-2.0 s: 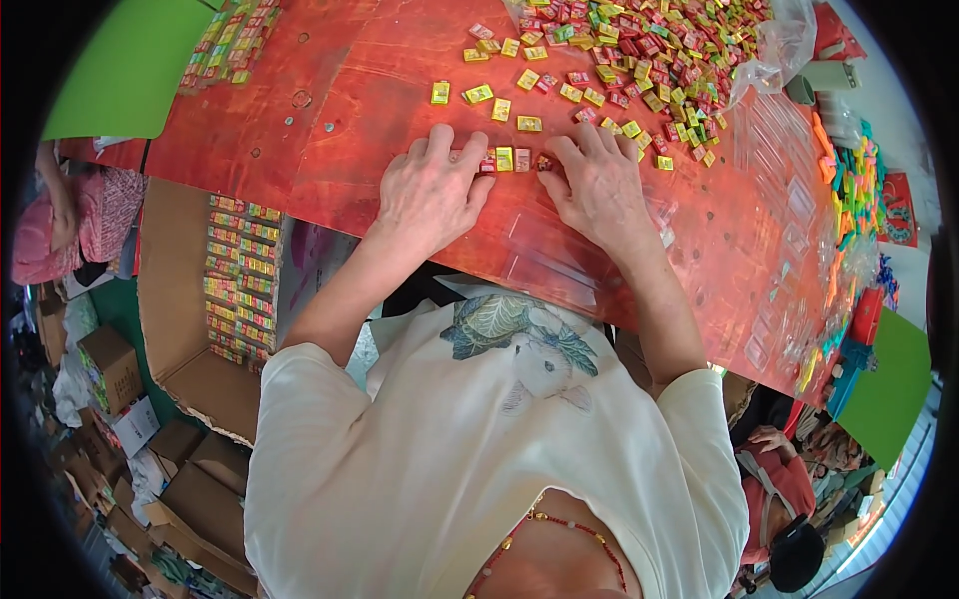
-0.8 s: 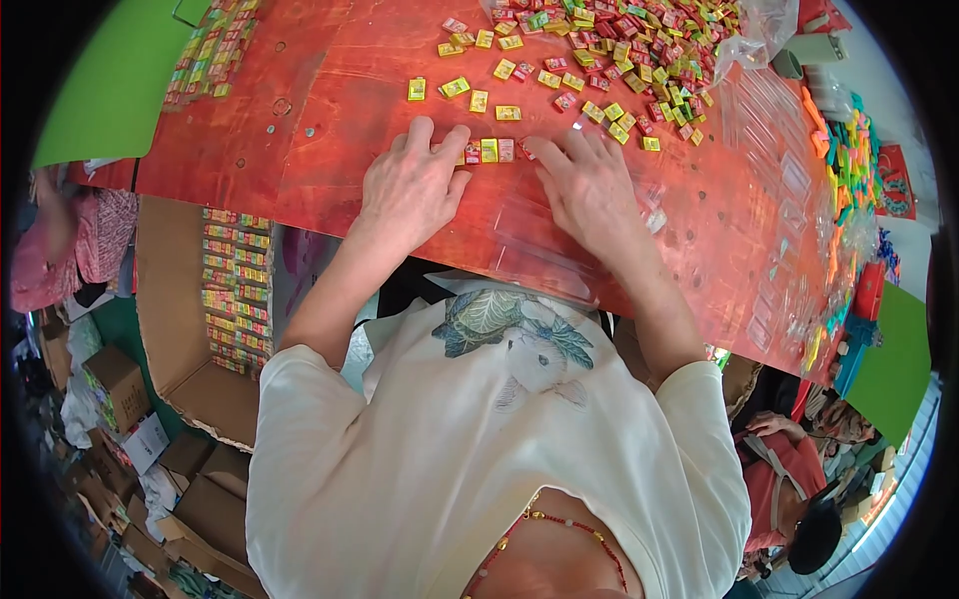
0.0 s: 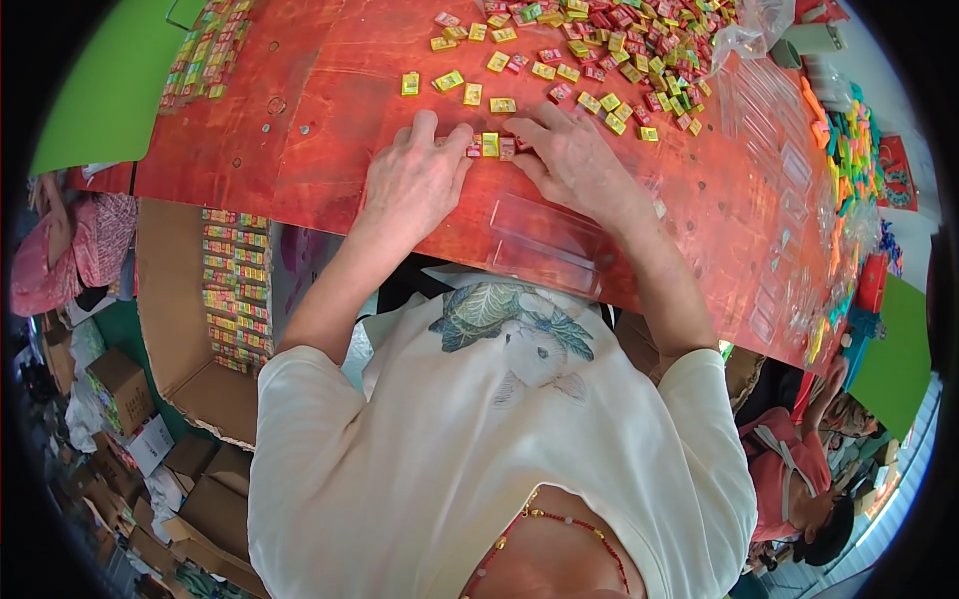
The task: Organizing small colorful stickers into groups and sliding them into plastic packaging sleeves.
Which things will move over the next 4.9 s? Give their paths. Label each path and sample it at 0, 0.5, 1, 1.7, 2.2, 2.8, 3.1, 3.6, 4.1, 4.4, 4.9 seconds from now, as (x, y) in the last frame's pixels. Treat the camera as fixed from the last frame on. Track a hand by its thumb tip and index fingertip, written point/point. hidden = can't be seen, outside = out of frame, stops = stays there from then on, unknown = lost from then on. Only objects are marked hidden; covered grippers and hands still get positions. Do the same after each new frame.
row of red and yellow stickers: (490, 145) (492, 143) (492, 143) (490, 136) (501, 134) (565, 200) stops
clear plastic sleeve: (542, 225) (542, 225) (542, 225) (542, 225) (542, 225) (542, 225) (561, 202) stops
left hand: (463, 162)/(463, 132) (462, 162)/(461, 133) (461, 166)/(461, 137) (464, 161)/(465, 131) (472, 160)/(477, 131) (530, 200)/(558, 179) (528, 198)/(558, 158) (517, 233)/(544, 165) (520, 241)/(551, 181) (516, 237)/(547, 176) unknown
right hand: (523, 152)/(514, 127) (518, 163)/(515, 122) (515, 167)/(519, 114) (507, 147)/(508, 122) (520, 149)/(524, 126) (572, 221)/(583, 196) (578, 225)/(592, 195) (572, 231)/(573, 193) (578, 234)/(579, 197) stops

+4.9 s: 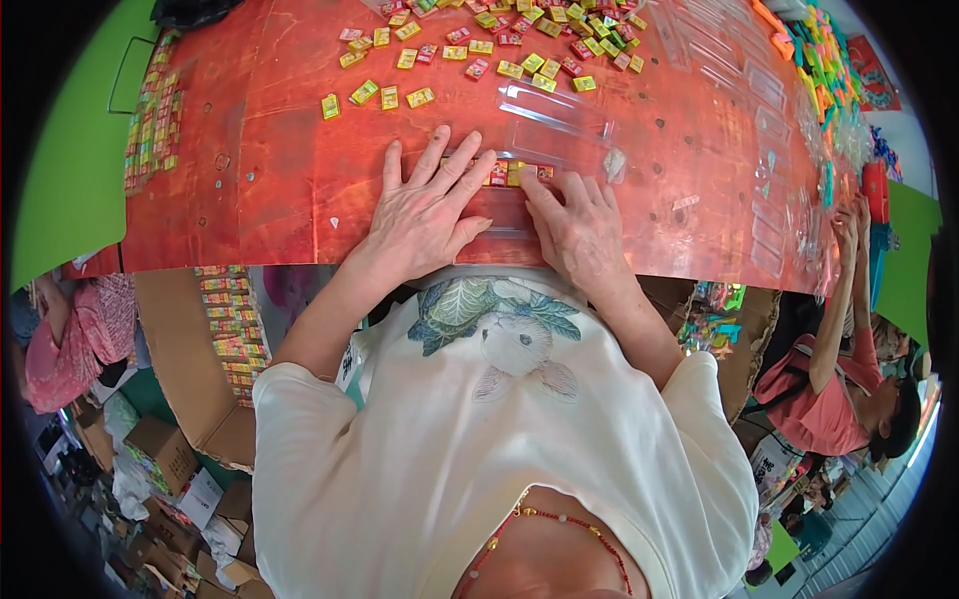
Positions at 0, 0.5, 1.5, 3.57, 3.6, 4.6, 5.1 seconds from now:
row of red and yellow stickers: (501, 174) (494, 175) (458, 165) (262, 162) stops
clear plastic sleeve: (501, 177) (494, 178) (459, 167) (262, 162) stops
right hand: (536, 207)/(521, 173) (537, 200)/(521, 167) (509, 187)/(508, 155) (445, 135)/(431, 111) (444, 127)/(433, 103) (459, 120)/(432, 100) (415, 99)/(401, 73)

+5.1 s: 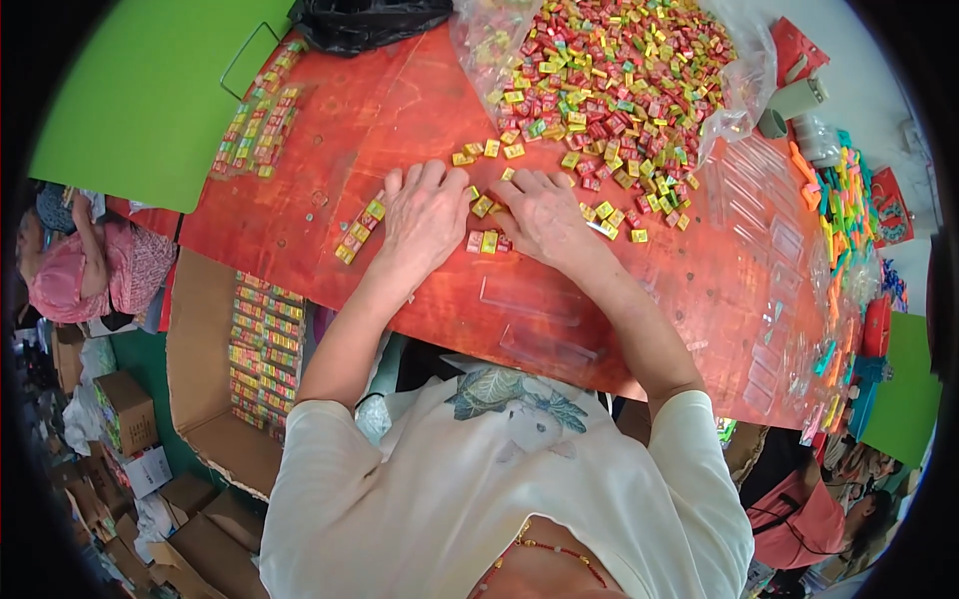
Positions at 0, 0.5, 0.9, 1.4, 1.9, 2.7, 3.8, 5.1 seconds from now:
row of red, yellow and green stickers: (489, 241) (489, 241) (489, 241) (500, 241) (494, 242) (538, 245) (496, 237) (529, 299)
left hand: (469, 192)/(463, 184) (492, 140)/(489, 130) (445, 253)/(446, 237) (438, 254)/(447, 229) (458, 258)/(457, 222) (529, 254)/(534, 230) (455, 265)/(455, 212) (504, 306)/(523, 271)
right hand: (502, 211)/(498, 184) (548, 171)/(554, 158) (559, 245)/(552, 222) (566, 240)/(544, 218) (539, 241)/(530, 217) (565, 233)/(575, 231) (572, 228)/(576, 213) (567, 316)/(570, 285)

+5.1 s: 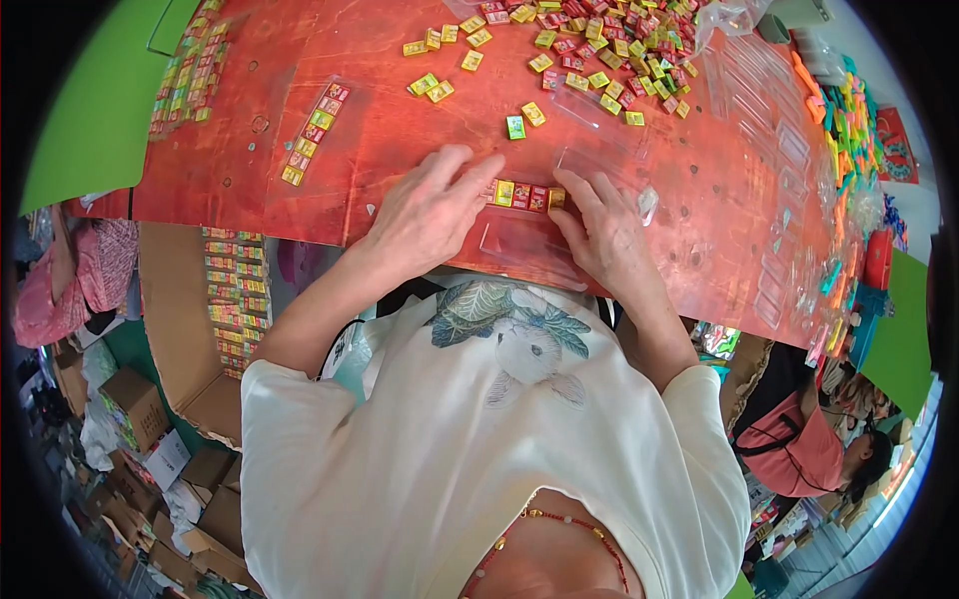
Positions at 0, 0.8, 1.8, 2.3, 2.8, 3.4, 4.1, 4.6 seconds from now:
row of red, yellow and green stickers: (511, 195) (465, 170) (433, 145) (323, 101) (313, 129) stops
clear plastic sleeve: (511, 201) (467, 174) (428, 146) (323, 101) (313, 129) stops
left hand: (483, 207)/(501, 165) (469, 216)/(485, 159) (412, 180)/(424, 137) (366, 129)/(355, 85) (449, 137)/(433, 115) (453, 122)/(451, 88) (484, 113)/(470, 78) (487, 111)/(478, 76)
right hand: (558, 214)/(559, 178) (526, 139)/(524, 116) (496, 178)/(484, 145) (577, 149)/(578, 117) (515, 133)/(518, 111) (489, 99)/(498, 91) (522, 55)/(520, 42) (556, 48)/(563, 41)

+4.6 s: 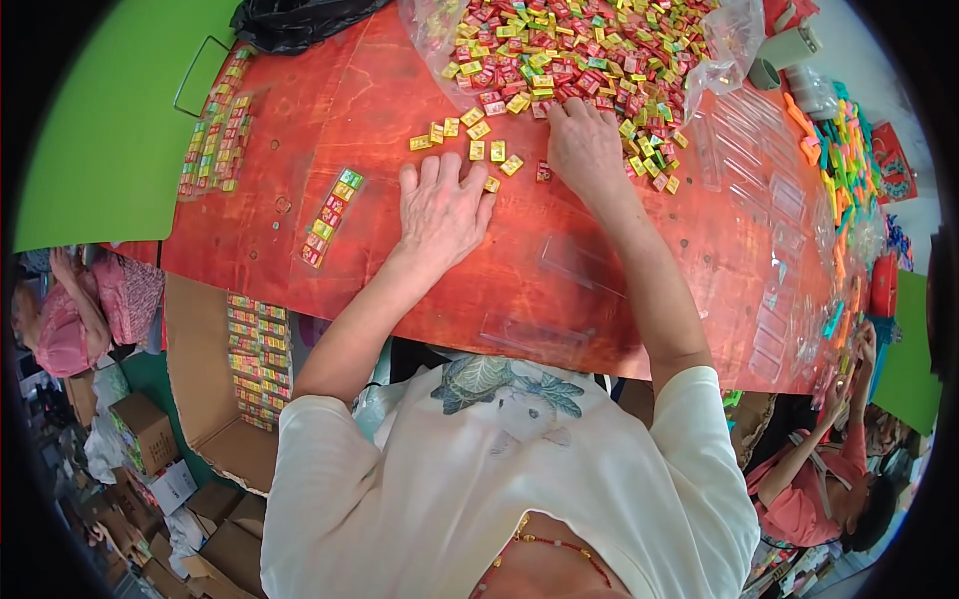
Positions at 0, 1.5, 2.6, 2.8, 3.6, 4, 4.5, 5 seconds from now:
row of red, yellow and green stickers: hidden hidden hidden (516, 197) (506, 202) (491, 204) (489, 201) (482, 202)
clear plastic sleeve: (581, 265) (581, 265) (581, 265) (581, 265) (581, 265) (581, 265) (581, 265) (570, 295)
left hand: (487, 200)/(478, 167) (498, 220)/(492, 184) (501, 219)/(503, 194) (503, 220)/(504, 194) (491, 201)/(487, 167) (454, 193)/(455, 156) (471, 222)/(462, 199) (439, 234)/(438, 179)
right hand: (551, 131)/(558, 123) (541, 167)/(534, 144) (527, 188)/(521, 163) (550, 125)/(549, 100) (545, 92)/(542, 78) (533, 187)/(536, 167) (531, 212)/(525, 178) (570, 298)/(561, 269)

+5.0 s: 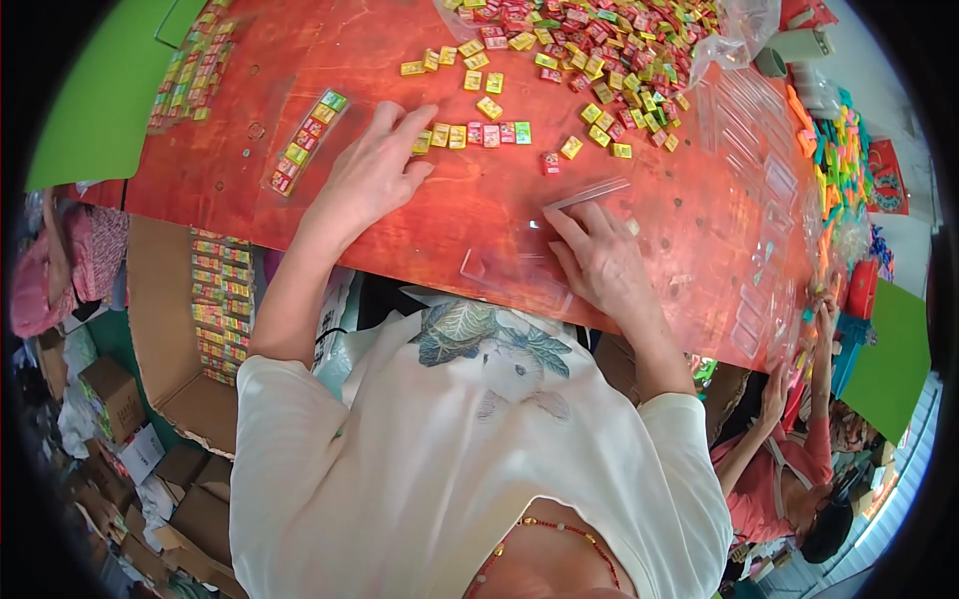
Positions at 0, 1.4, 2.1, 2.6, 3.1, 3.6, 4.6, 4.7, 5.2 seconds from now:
row of red, yellow and green stickers: (307, 142) (307, 142) (307, 142) (307, 142) (307, 142) (307, 142) (324, 125) (316, 102) (245, 59)
clear plastic sleeve: (307, 142) (307, 142) (307, 142) (307, 142) (307, 142) (307, 142) (324, 125) (316, 102) (245, 59)
row of red, yellow and green stickers: (472, 135) (470, 137) (452, 224) (441, 220) (433, 212) (424, 215) (327, 112) (319, 92) (250, 50)
clear plastic sleeve: (559, 240) (463, 226) (454, 231) (442, 222) (435, 213) (427, 216) (330, 112) (323, 92) (250, 50)
left hand: (423, 166)/(427, 108) (451, 160)/(452, 119) (430, 238)/(443, 202) (438, 255)/(427, 181) (426, 246)/(407, 174) (401, 241)/(382, 180) (329, 158)/(309, 108) (317, 131)/(300, 85) (259, 72)/(236, 48)
right hand: (558, 244)/(551, 212) (504, 151)/(504, 122) (485, 240)/(480, 206) (498, 230)/(489, 211) (491, 219)/(483, 202) (442, 221)/(429, 195) (531, 206)/(527, 184) (527, 215)/(524, 192) (528, 236)/(526, 208)

